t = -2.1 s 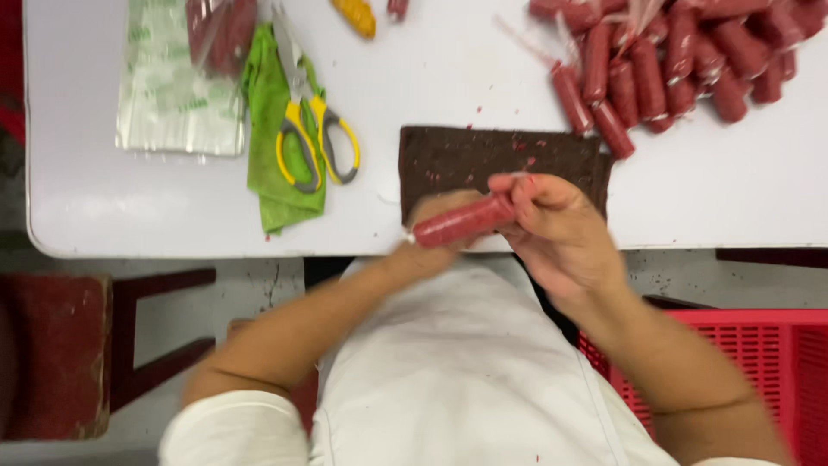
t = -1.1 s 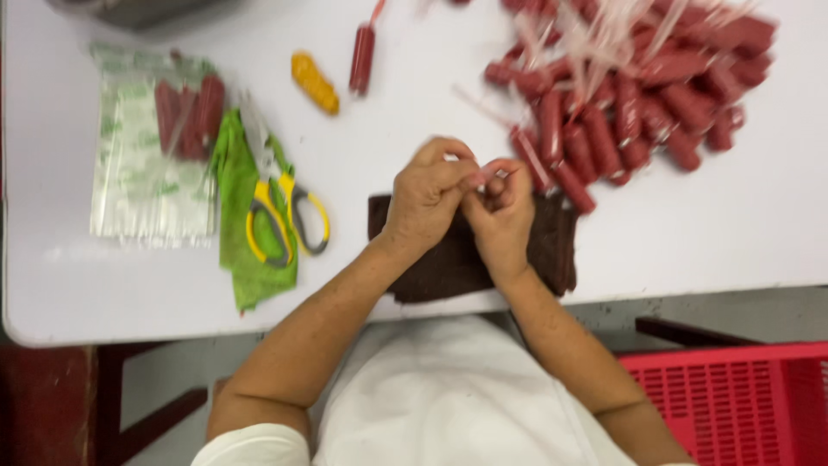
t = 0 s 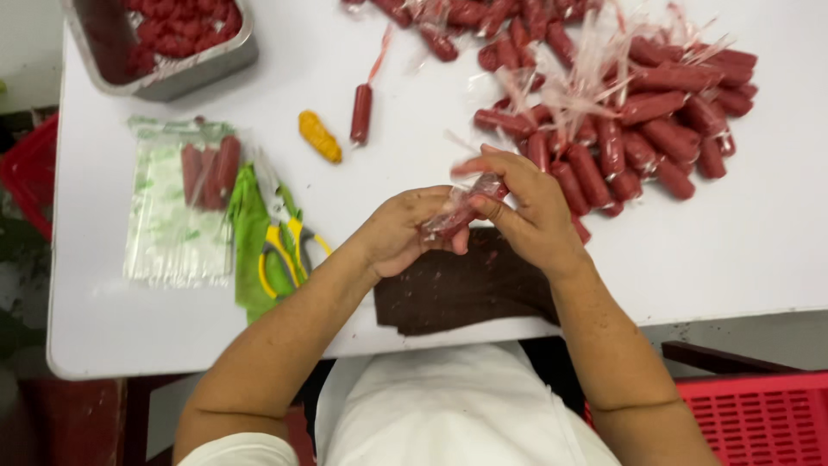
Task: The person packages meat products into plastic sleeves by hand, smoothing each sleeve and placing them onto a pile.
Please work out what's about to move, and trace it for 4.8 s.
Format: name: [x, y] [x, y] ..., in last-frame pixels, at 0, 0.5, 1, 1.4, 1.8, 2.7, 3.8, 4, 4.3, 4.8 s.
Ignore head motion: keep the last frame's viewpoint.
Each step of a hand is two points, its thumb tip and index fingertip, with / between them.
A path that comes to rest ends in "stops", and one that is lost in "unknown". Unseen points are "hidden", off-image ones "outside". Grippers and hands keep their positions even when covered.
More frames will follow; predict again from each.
red sausage in clear sleeve: [463, 211] [470, 226] [418, 307] [425, 381] [448, 266] [483, 251] [672, 79] stops
red sausage in clear sleeve: hidden hidden hidden hidden hidden hidden [428, 223] [431, 211] [430, 238] [418, 284]
left hand: [455, 197]/[471, 197] [471, 223]/[496, 210] [337, 342]/[367, 297] [405, 345]/[419, 334] [441, 269]/[428, 271] [484, 222]/[488, 229] [446, 158]/[469, 79] [452, 169]/[454, 131] [434, 150]/[442, 180] [401, 338]/[416, 337]
right hand: [466, 195]/[471, 150] [482, 240]/[468, 222] [415, 306]/[418, 311] [455, 365]/[453, 377] [449, 270]/[450, 269] [467, 229]/[463, 236] [457, 135]/[438, 110] [448, 164]/[433, 158] [456, 214]/[452, 231] [407, 339]/[404, 336]

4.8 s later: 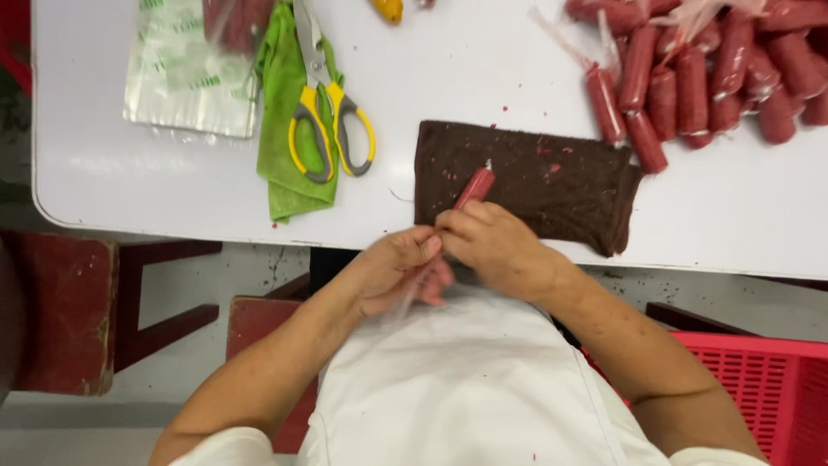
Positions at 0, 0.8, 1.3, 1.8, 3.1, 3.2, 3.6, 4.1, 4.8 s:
red sausage in clear sleeve: [472, 194] [470, 211] [508, 150] [503, 240] [536, 174] [527, 164] [589, 162] outside outside
red sausage in clear sleeve: hidden hidden hidden hidden hidden hidden hidden outside [497, 154]
left hand: [445, 248]/[458, 251] [511, 228]/[509, 241] [494, 137]/[462, 120] [476, 162]/[467, 175] [544, 148]/[525, 143] [551, 143]/[549, 146] outside/[570, 11] outside [507, 159]/[497, 173]
right hand: [450, 250]/[445, 248] [525, 197]/[528, 194] [515, 161]/[513, 148] [530, 205]/[518, 199] [518, 155]/[547, 146] [521, 148]/[554, 134] [630, 75]/[609, 92] [677, 94]/[661, 87] [589, 163]/[744, 39]

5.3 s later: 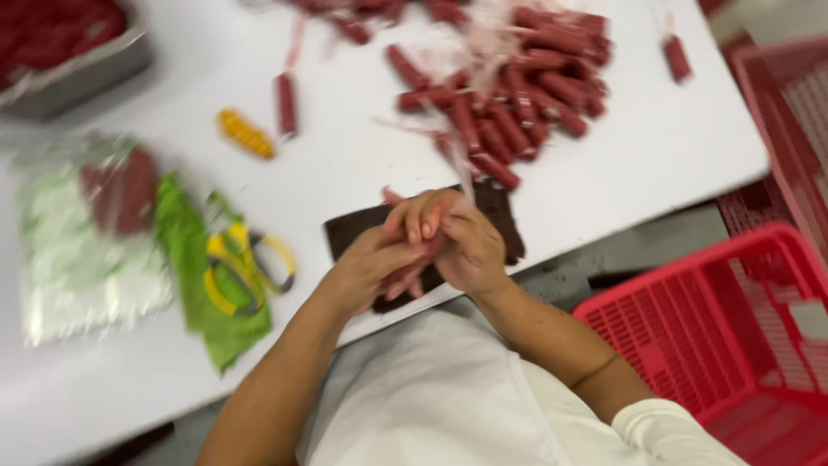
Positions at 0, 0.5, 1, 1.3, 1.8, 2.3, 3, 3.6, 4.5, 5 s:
red sausage in clear sleeve: [420, 246] [521, 201] [408, 236] [421, 316] [400, 198] [423, 226] [470, 166] [527, 71] [530, 191] [542, 156]
red sausage in clear sleeve: hidden hidden hidden hidden hidden hidden hidden [393, 153] [431, 198] [441, 220]
left hand: [423, 250]/[425, 254] [539, 187]/[519, 231] [408, 311]/[417, 316] [411, 291]/[424, 286] [423, 217]/[423, 231] [437, 233]/[416, 218] [403, 81]/[406, 95] [384, 144]/[392, 128] [438, 192]/[439, 182] [458, 221]/[441, 230]
right hand: [459, 213]/[447, 222] [510, 212]/[501, 230] [421, 291]/[412, 299] [455, 298]/[450, 295] [419, 209]/[419, 208] [425, 227]/[414, 220] [447, 128]/[440, 145] [422, 149]/[415, 105] [526, 197]/[538, 161] [466, 198]/[448, 186]

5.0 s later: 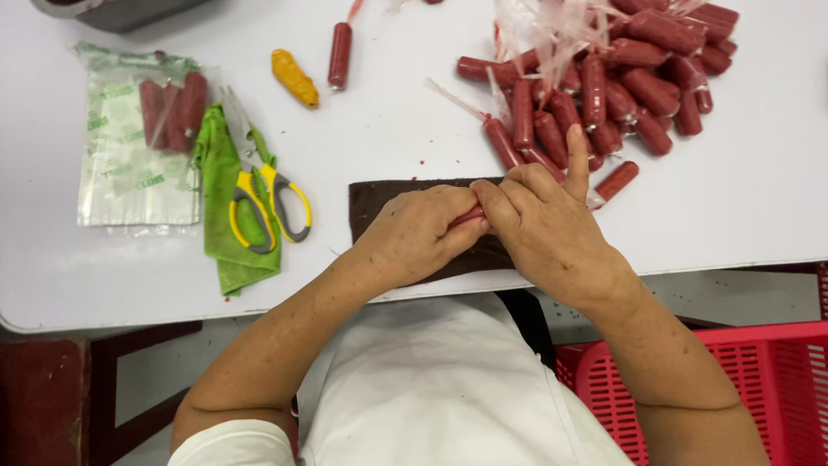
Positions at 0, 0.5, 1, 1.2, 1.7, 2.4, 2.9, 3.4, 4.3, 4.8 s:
red sausage in clear sleeve: [466, 216] [403, 217] [303, 162] [288, 193] [314, 139] [427, 221] [406, 190] [394, 232] [443, 179] hidden
left hand: [482, 223]/[463, 226] [405, 221]/[386, 218] [276, 132]/[303, 111] [256, 177]/[279, 175] [286, 106]/[299, 103] [400, 284]/[406, 293] [442, 208]/[449, 224] [405, 172]/[393, 177] [458, 146]/[451, 160] outside
right hand: [501, 200]/[485, 183] [401, 191]/[415, 186] [333, 31]/[320, 17] outside [287, 126]/[244, 127] [407, 259]/[394, 261] [445, 181]/[442, 185] [420, 204]/[422, 205] [425, 178]/[433, 182] outside

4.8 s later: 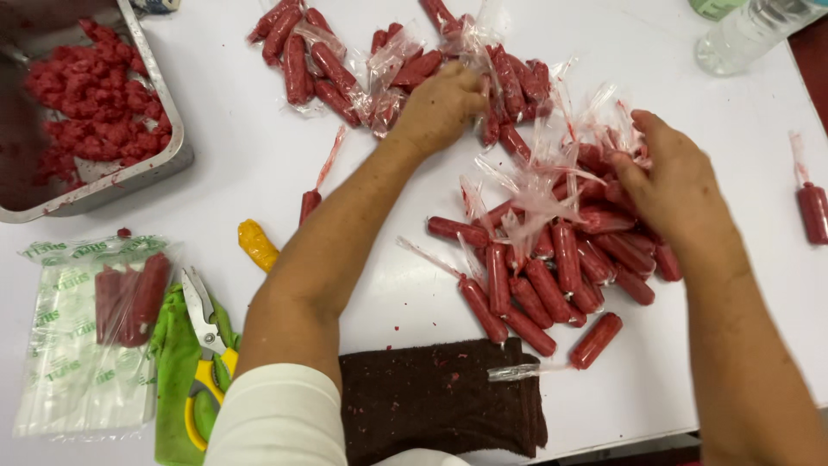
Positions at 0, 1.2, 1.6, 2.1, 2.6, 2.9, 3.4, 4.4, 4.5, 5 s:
red sausage in clear sleeve: [486, 109] outside [381, 387] [395, 394] [414, 358] [395, 376] [554, 127] stops
red sausage in clear sleeve: hidden hidden hidden hidden [408, 164] [408, 164] [430, 147] outside [394, 430] outside
left hand: [489, 112]/[500, 96] outside [407, 414]/[411, 440] [392, 462]/[383, 393] [385, 358]/[387, 343] [397, 333]/[405, 340] [446, 151]/[441, 148] outside/[369, 452] outside/[338, 462] outside
right hand: [617, 157]/[627, 123] outside [409, 395]/[409, 387] [400, 413]/[391, 410] [381, 357]/[402, 338] [385, 368]/[385, 367] [522, 180]/[519, 148] [390, 408]/[390, 393] [381, 431]/[378, 424] outside

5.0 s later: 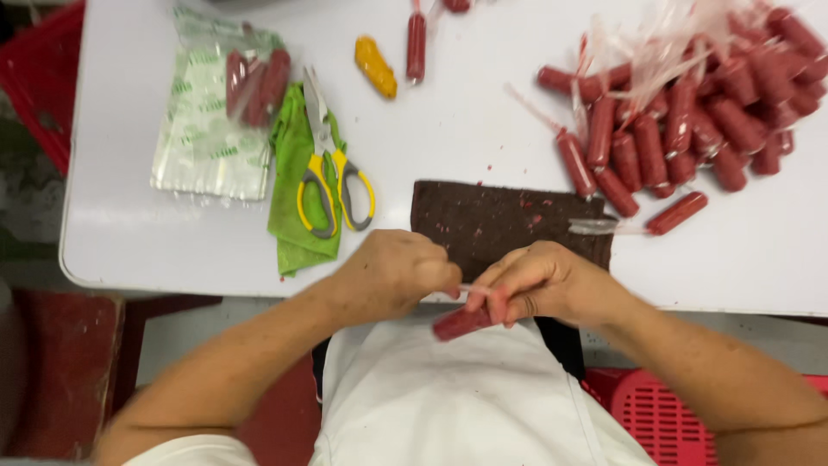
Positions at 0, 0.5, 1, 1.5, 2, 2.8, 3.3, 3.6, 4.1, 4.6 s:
red sausage in clear sleeve: [466, 320] [497, 196] [499, 192] [509, 213] outside hidden hidden hidden hidden outside
red sausage in clear sleeve: hidden hidden hidden hidden outside [475, 239] [479, 221] [505, 227] [505, 189] [593, 149]
left hand: [454, 287]/[459, 282] [486, 201]/[477, 201] [514, 222]/[489, 194] [513, 147]/[516, 157] outside [459, 301]/[471, 306] [506, 247]/[512, 259] [508, 237]/[497, 211] [491, 186]/[471, 155] [531, 22]/[530, 24]
right hand: [498, 311]/[495, 320] [496, 208]/[495, 206] [500, 197]/[495, 184] [499, 180]/[489, 190] outside [467, 281]/[457, 277] [519, 216]/[517, 212] [509, 239]/[502, 241] [488, 189]/[500, 178] [581, 90]/[560, 114]

